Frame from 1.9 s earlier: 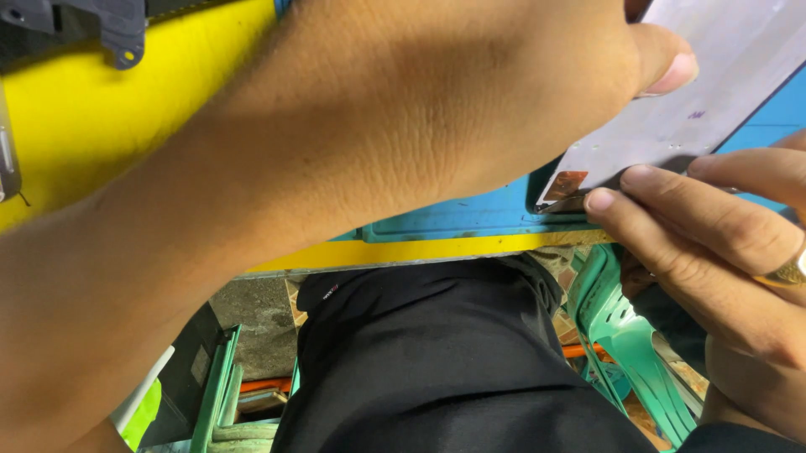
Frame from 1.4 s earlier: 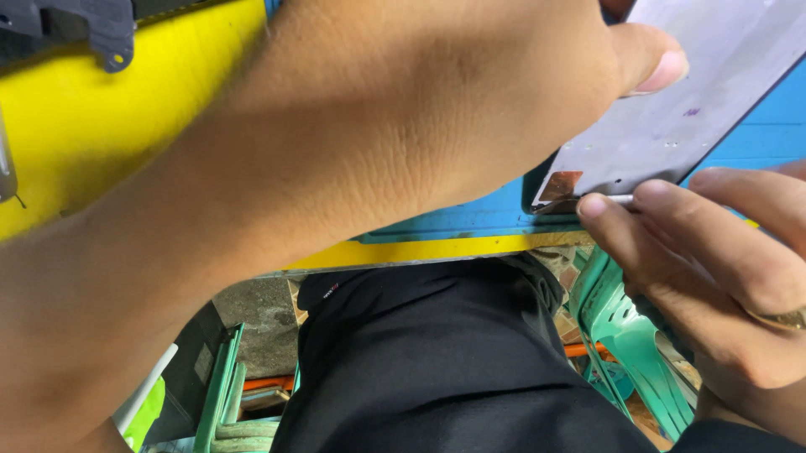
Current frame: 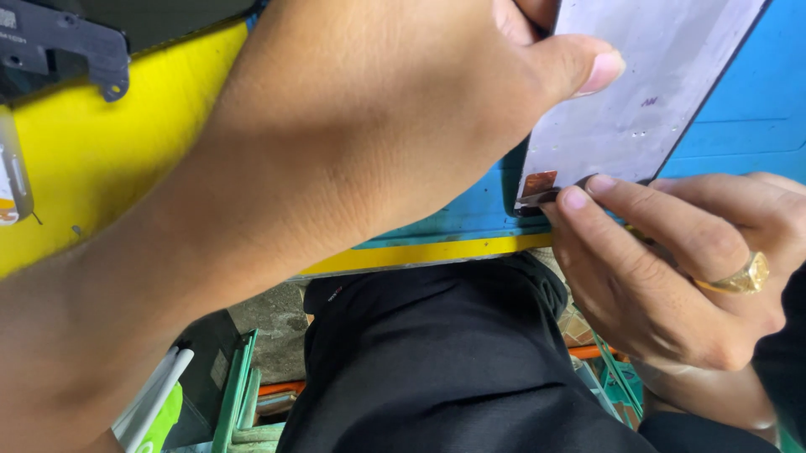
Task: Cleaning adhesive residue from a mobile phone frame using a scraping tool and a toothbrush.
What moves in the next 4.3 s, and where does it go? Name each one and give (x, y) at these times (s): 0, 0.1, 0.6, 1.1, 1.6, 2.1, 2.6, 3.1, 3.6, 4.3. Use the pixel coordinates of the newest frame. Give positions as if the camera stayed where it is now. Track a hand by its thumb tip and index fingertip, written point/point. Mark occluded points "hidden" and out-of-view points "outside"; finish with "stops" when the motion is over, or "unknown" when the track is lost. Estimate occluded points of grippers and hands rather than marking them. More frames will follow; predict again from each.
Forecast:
phone frame with silver backing: (642, 69) (645, 69) (646, 68) (630, 69) (651, 46) (679, 14) (733, 27) (652, 172) (636, 170) (658, 169)
metal scraping knife: (554, 195) (556, 191) (551, 198) (549, 182) (555, 183) (583, 130) (634, 163) (722, 320) (708, 296) (698, 269)
left hand: (630, 59)/(558, 72) (627, 61)/(556, 74) (632, 44)/(566, 59) (636, 38)/(578, 48) (631, 51)/(579, 61) (622, 69)/(578, 72) (647, 105)/outside (637, 233)/(657, 22) (555, 263)/(663, 141) (534, 262)/(654, 131)
right hand: (564, 196)/(561, 203) (570, 198)/(568, 194) (561, 212)/(562, 204) (572, 198)/(569, 178) (572, 186)/(576, 173) (601, 140)/(599, 131) (682, 154)/(700, 140) (645, 290)/(623, 259) (632, 271)/(615, 241) (637, 267)/(613, 258)

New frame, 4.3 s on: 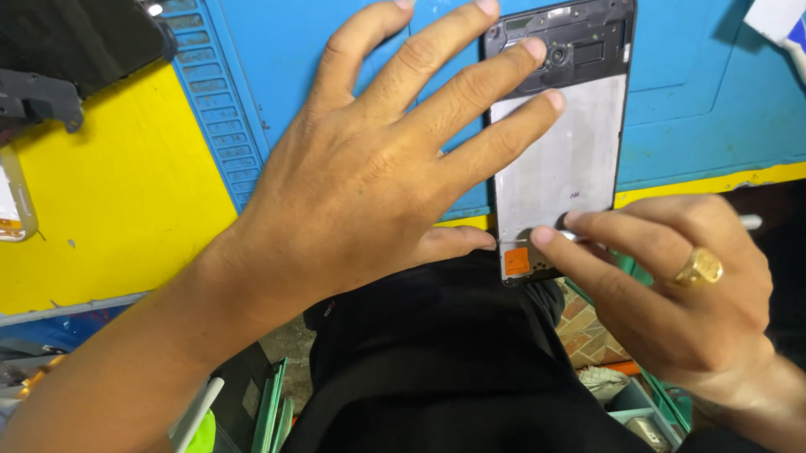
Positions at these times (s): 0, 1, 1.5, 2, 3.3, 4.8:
phone frame with silver backing: (558, 145) (558, 141) (560, 143) (560, 142) (557, 145) (531, 143)
metal scraping knife: (617, 234) (559, 231) (563, 227) (562, 213) (597, 197) (615, 109)
left hand: (477, 246)/(534, 110) (487, 241)/(531, 99) (484, 249)/(528, 97) (486, 247)/(523, 105) (480, 251)/(570, 19) (466, 166)/(483, 44)
right hand: (565, 240)/(541, 233) (543, 242)/(538, 232) (534, 237)/(536, 232) (537, 221)/(539, 214) (546, 192)/(538, 185) (545, 87)/(545, 76)

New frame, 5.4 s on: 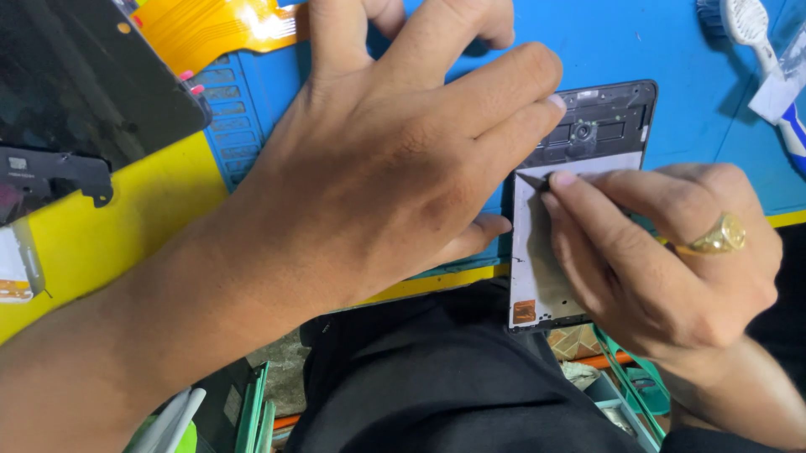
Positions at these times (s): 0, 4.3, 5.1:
phone frame with silver backing: (560, 201) (578, 202) (553, 206)
metal scraping knife: (592, 196) (632, 305) (597, 125)
left hand: (500, 150)/(514, 115) (490, 244)/(539, 108) (513, 215)/(517, 88)
right hand: (563, 181)/(560, 175) (543, 312)/(544, 314) (567, 121)/(568, 110)

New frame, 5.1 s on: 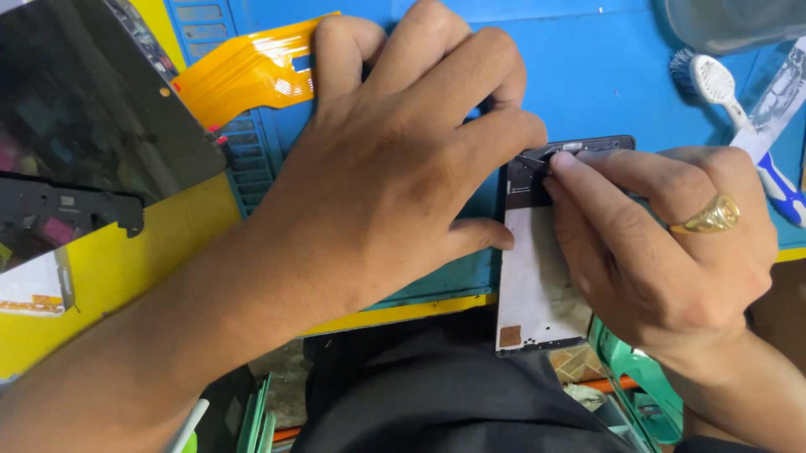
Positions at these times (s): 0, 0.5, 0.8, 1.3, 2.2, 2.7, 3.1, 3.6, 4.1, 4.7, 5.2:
phone frame with silver backing: (544, 245) (537, 244) (537, 246) (549, 236) (621, 315) (598, 193) (577, 221) (559, 214) (554, 215) (549, 223) (546, 219)
metal scraping knife: (586, 171) (576, 191) (575, 190) (595, 219) (761, 285) (689, 278) (627, 273) (543, 266) (546, 273) (527, 292) (466, 263)
left hand: (509, 249)/(509, 143) (504, 247)/(498, 158) (504, 240)/(494, 171) (509, 247)/(514, 167) (629, 258)/(618, 251) (521, 268)/(591, 173) (472, 218)/(504, 173) (470, 215)/(458, 203) (475, 194)/(439, 204) (474, 199)/(434, 208) (478, 204)/(432, 208)
right hand: (559, 166)/(559, 157) (551, 181)/(550, 168) (555, 183)/(550, 169) (552, 226)/(547, 203) (768, 282)/(752, 269) (723, 141)/(726, 144) unknown

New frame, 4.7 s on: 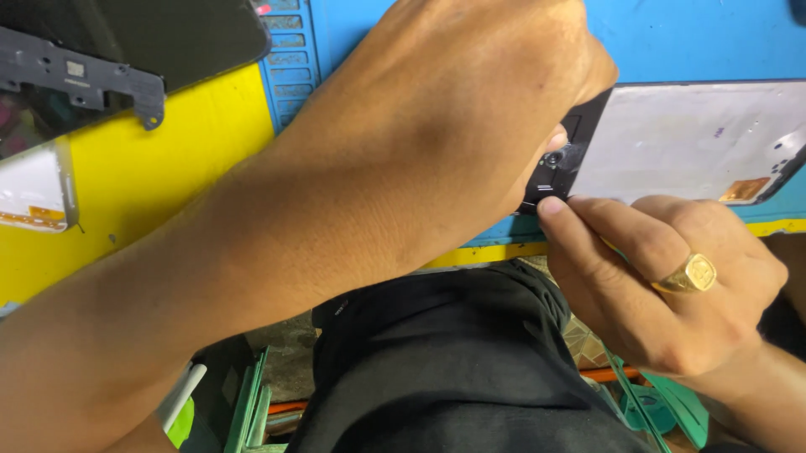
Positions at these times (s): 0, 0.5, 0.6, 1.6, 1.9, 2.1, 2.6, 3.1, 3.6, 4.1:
phone frame with silver backing: (661, 145) (657, 141) (655, 143) (686, 151) (699, 129) (703, 136) (709, 132) (714, 118) (717, 106) (728, 98)
metal scraping knife: (604, 239) (534, 206) (533, 212) (656, 216) (671, 160) (686, 162) (624, 173) (625, 144) (632, 131) (641, 112)
left hand: (560, 125)/(517, 129) (562, 132)/(514, 130) (563, 135)/(515, 131) (557, 153)/(561, 136) (547, 188)/(643, 57) (533, 217)/(641, 64) (539, 219)/(636, 84) (542, 218)/(634, 78) (542, 210)/(633, 78) (548, 210)/(638, 75)
right hand: (564, 215)/(551, 200) (560, 219)/(552, 203) (563, 222)/(553, 205) (583, 229)/(582, 213) (666, 152)/(665, 137) (699, 185)/(653, 153) (600, 175)/(587, 165) (612, 145)/(606, 136) (625, 119)/(614, 117) (625, 105)/(621, 99)

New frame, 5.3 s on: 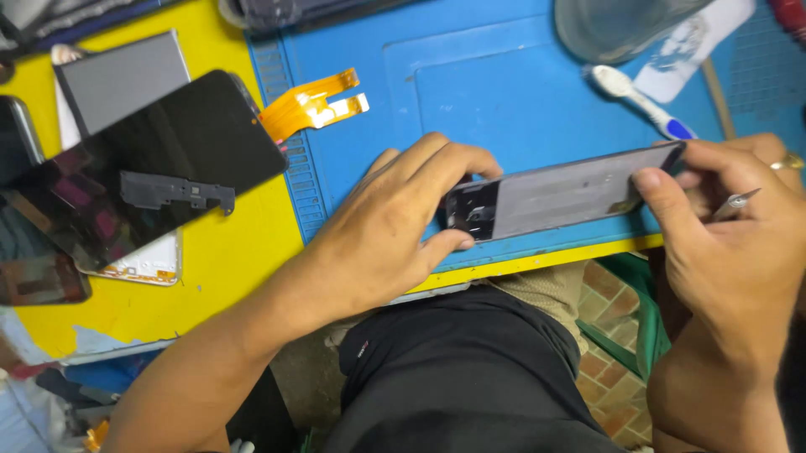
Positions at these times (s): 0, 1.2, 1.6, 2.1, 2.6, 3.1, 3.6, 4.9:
phone frame with silver backing: (563, 194) (530, 114) (523, 115) (524, 118) (523, 121) (522, 126) (521, 131) (453, 57)
metal scraping knife: (730, 208) (543, 195) (568, 205) (572, 205) (573, 210) (554, 230) (528, 240) outside
left hand: (471, 251)/(493, 185) (516, 151)/(516, 83) (514, 145)/(502, 93) (520, 145)/(438, 138) (520, 141)/(423, 144) (516, 142)/(427, 146) (507, 146)/(490, 149) (425, 65)/outside
right hand: (647, 163)/(682, 147) (523, 195)/(518, 184) (521, 189)/(518, 182) (523, 190)/(520, 185) (522, 194)/(522, 187) (525, 203)/(522, 204) (517, 237)/(513, 235) outside

